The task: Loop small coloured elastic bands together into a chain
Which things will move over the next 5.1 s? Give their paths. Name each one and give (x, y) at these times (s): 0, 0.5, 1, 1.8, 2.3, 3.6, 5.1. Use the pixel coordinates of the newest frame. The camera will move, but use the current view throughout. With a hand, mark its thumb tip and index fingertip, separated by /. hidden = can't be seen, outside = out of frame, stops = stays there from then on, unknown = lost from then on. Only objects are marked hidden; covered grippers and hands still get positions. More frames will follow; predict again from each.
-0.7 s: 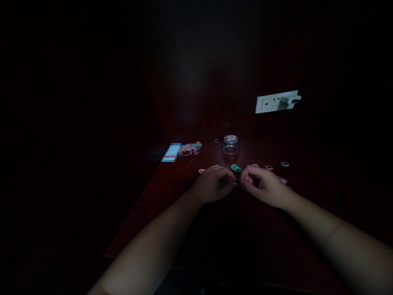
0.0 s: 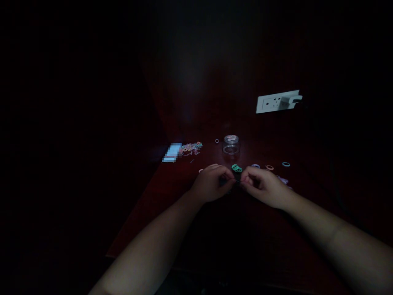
small elastic band: (238, 182) (238, 181) (237, 182) (237, 182) (237, 181) (240, 181) (223, 183)
left hand: (233, 181)/(232, 180) (232, 181)/(231, 181) (234, 183)/(233, 182) (234, 183)/(234, 183) (232, 183)/(234, 180) (239, 182)/(238, 183) (222, 186)/(223, 185)

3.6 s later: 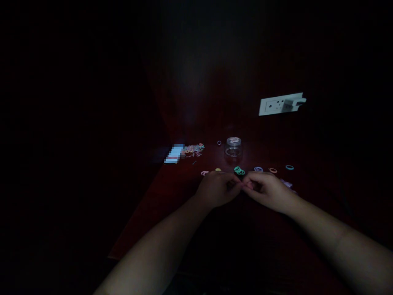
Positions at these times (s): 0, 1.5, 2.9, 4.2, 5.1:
small elastic band: (243, 184) (225, 186) hidden hidden hidden
small elastic band: hidden hidden (217, 164) (241, 184) (242, 185)
left hand: (242, 185)/(241, 186) (224, 188)/(226, 187) (212, 164)/(212, 167) (238, 185)/(238, 184) (239, 184)/(240, 184)

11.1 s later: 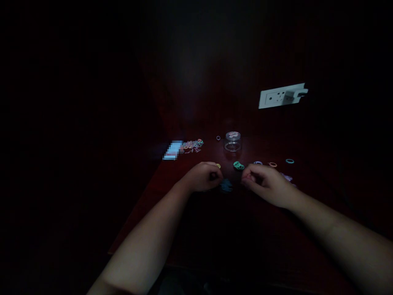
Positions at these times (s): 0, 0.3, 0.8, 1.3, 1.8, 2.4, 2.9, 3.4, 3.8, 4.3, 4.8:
left hand: (220, 180)/(223, 181) (220, 180)/(223, 180) (195, 159)/(197, 155) (198, 153)/(197, 150) (196, 150)/(196, 149) (198, 152)/(198, 149) (198, 152)/(198, 152) (198, 151)/(197, 151) (196, 150)/(196, 152) (196, 149)/(196, 150) (196, 150)/(197, 148)

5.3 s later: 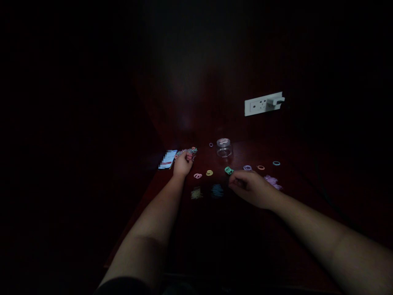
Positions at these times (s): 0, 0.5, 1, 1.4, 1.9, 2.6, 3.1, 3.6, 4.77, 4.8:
small pink elastic band: hidden hidden hidden hidden (205, 162) (228, 180) stops
left hand: (190, 160)/(192, 157) (190, 162)/(189, 163) (187, 162)/(187, 162) (188, 162)/(188, 163) (201, 163)/(201, 166) (224, 182)/(227, 180) (230, 187)/(228, 184) (225, 181)/(228, 183) (227, 183)/(227, 186) (226, 183)/(227, 186)
right hand: (231, 186)/(234, 190) (232, 187)/(233, 190) (232, 186)/(234, 190) (232, 186)/(235, 190) (232, 185)/(230, 181) (230, 182)/(230, 184) (232, 181)/(231, 184) stops

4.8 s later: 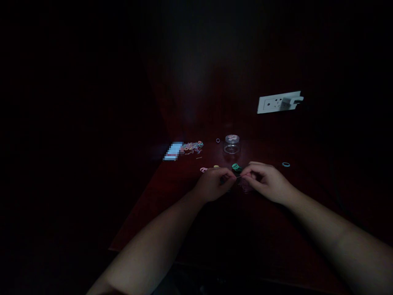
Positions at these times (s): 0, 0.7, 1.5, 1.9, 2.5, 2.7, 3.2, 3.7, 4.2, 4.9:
small pink elastic band: (238, 178) (238, 177) (238, 179) (239, 180) (239, 180) (239, 180) (238, 180) (238, 179) (246, 179) hidden
left hand: (235, 179)/(235, 182) (235, 180)/(235, 182) (235, 181)/(235, 182) (236, 182)/(236, 183) (236, 182)/(235, 182) (236, 181)/(235, 181) (235, 182)/(234, 181) (234, 181)/(233, 181) (230, 178)/(229, 178) (192, 162)/(195, 157)
right hand: (243, 177)/(242, 180) (242, 177)/(243, 182) (241, 179)/(243, 182) (240, 181)/(243, 185) (241, 180)/(244, 186) (241, 180)/(243, 185) (241, 179)/(243, 184) (242, 178)/(243, 184) (249, 178)/(251, 182) (253, 178)/(252, 181)

